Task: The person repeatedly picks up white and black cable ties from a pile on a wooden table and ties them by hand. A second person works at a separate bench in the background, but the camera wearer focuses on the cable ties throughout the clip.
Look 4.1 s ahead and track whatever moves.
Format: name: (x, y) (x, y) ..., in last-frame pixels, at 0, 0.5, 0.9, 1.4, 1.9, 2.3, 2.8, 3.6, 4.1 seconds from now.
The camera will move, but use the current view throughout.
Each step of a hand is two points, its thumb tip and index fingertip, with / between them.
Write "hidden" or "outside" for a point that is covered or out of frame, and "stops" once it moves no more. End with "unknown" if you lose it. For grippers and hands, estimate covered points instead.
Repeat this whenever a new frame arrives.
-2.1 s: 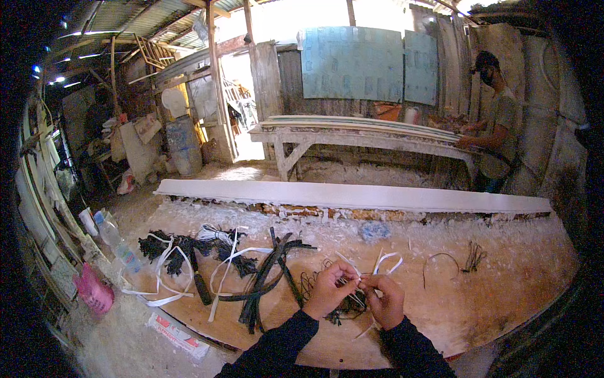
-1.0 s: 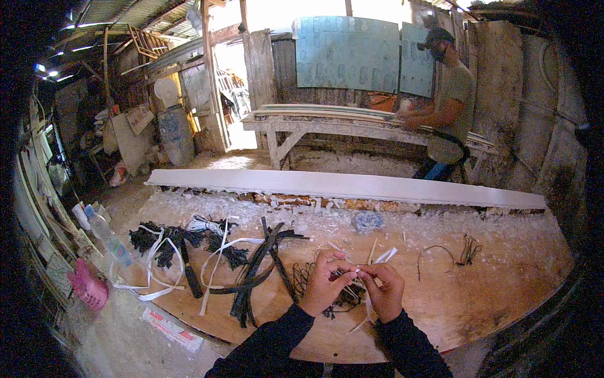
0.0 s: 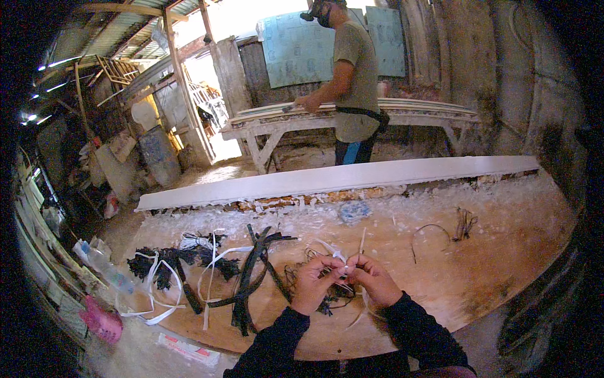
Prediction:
left hand: (341, 269)/(340, 267) (341, 270)/(343, 265) (345, 273)/(346, 266) (345, 271)/(345, 268) (343, 273)/(344, 273) (333, 266)/(334, 266) (336, 264)/(336, 254) (337, 265)/(336, 262) (328, 262)/(327, 258)
right hand: (347, 270)/(347, 271) (351, 268)/(348, 268) (350, 269)/(352, 270) (350, 270)/(350, 268) (346, 272)/(348, 274) (346, 272)/(343, 270) (352, 268)/(354, 262) (344, 274)/(344, 276) (341, 276)/(343, 272)

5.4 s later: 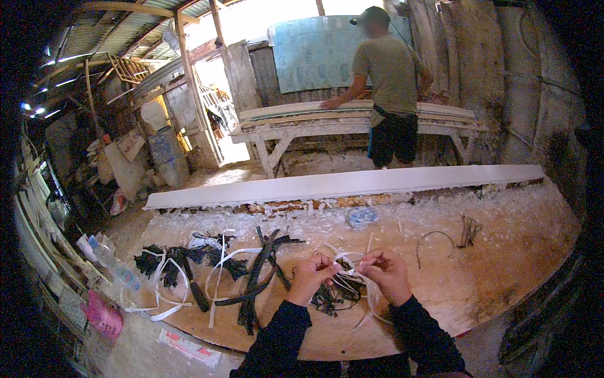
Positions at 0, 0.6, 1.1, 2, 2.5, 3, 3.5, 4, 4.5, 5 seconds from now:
white flat cable strip: (348, 269) (346, 256) (336, 280) (347, 260) (339, 275) (363, 270) (320, 276) (350, 266) (357, 262) (327, 277)
left hand: (338, 265)/(335, 268) (328, 259)/(323, 262) (325, 257)/(323, 257) (327, 259)/(323, 260) (331, 259)/(328, 259) (353, 289)/(346, 288) (314, 252)/(313, 253) (345, 273)/(342, 273) (343, 270)/(337, 272) (320, 255)/(320, 255)
right hand: (362, 268)/(366, 259) (369, 257)/(373, 254) (347, 296)/(345, 296) (364, 263)/(364, 257) (346, 292)/(345, 286) (375, 253)/(377, 247) (334, 303)/(330, 296) (355, 276)/(358, 274) (374, 256)/(376, 250) (338, 303)/(335, 297)

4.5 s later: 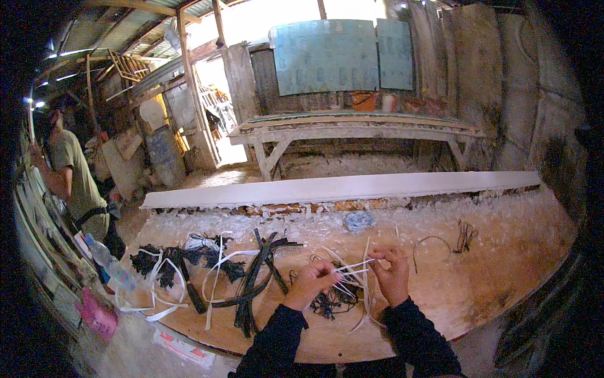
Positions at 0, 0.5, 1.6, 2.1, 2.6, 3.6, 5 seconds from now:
white flat cable strip: (355, 268) (325, 282) (368, 269) (330, 274) (341, 275) (354, 260) (337, 260)
left hand: (340, 276)/(335, 278) (317, 261)/(318, 261) (356, 287)/(356, 287) (312, 257)/(312, 256) (332, 270)/(333, 268) (339, 271)/(340, 270) (312, 254)/(312, 248)
right hand: (371, 262)/(374, 257) (335, 308)/(332, 303) (378, 255)/(378, 251) (346, 292)/(347, 290) (350, 287)/(357, 284) (370, 258)/(370, 256) (361, 278)/(363, 273)

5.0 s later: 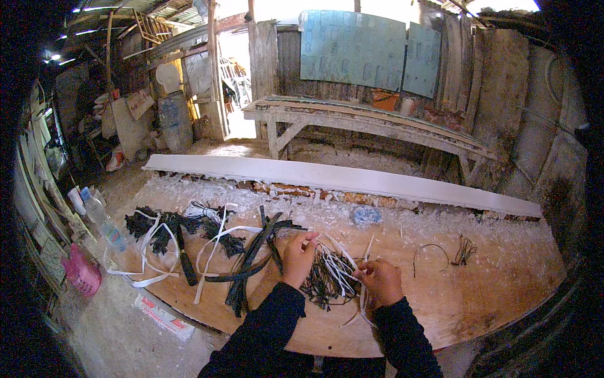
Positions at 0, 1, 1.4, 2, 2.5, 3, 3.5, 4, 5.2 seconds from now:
white flat cable strip: (340, 250) (329, 245) (354, 236) (373, 230) (354, 247) (352, 247) (344, 254) (342, 252) (341, 247)
left hand: (316, 241)/(317, 234) (293, 232)/(297, 223) (294, 237)/(300, 223) (320, 250)/(317, 248) (344, 261)/(345, 262) (347, 265)/(350, 266) (343, 260)/(345, 262) (344, 260)/(344, 264) (348, 270)/(347, 269)
right hand: (361, 273)/(363, 268) (368, 261)/(367, 267) (402, 252)/(395, 247) (413, 250)/(411, 240) (358, 268)/(355, 267) (354, 270)/(355, 268) (353, 270)/(354, 267) (352, 280)/(348, 270) (354, 273)/(353, 271)

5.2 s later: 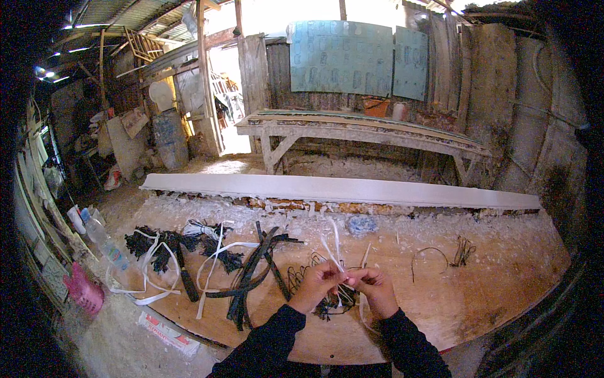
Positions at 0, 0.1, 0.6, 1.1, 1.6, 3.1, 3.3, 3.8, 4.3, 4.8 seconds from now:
white flat cable strip: (337, 255) (336, 257) (326, 260) (341, 255) (348, 265) (358, 268) (361, 270) (360, 269) (359, 269) (351, 276)
left hand: (345, 277)/(345, 277) (344, 275)/(344, 275) (343, 270)/(342, 271) (343, 274)/(337, 273) (339, 281)/(335, 269) (347, 277)/(336, 258) (348, 276)/(331, 253) (346, 277)/(331, 251) (346, 275)/(332, 253) (346, 274)/(345, 271)

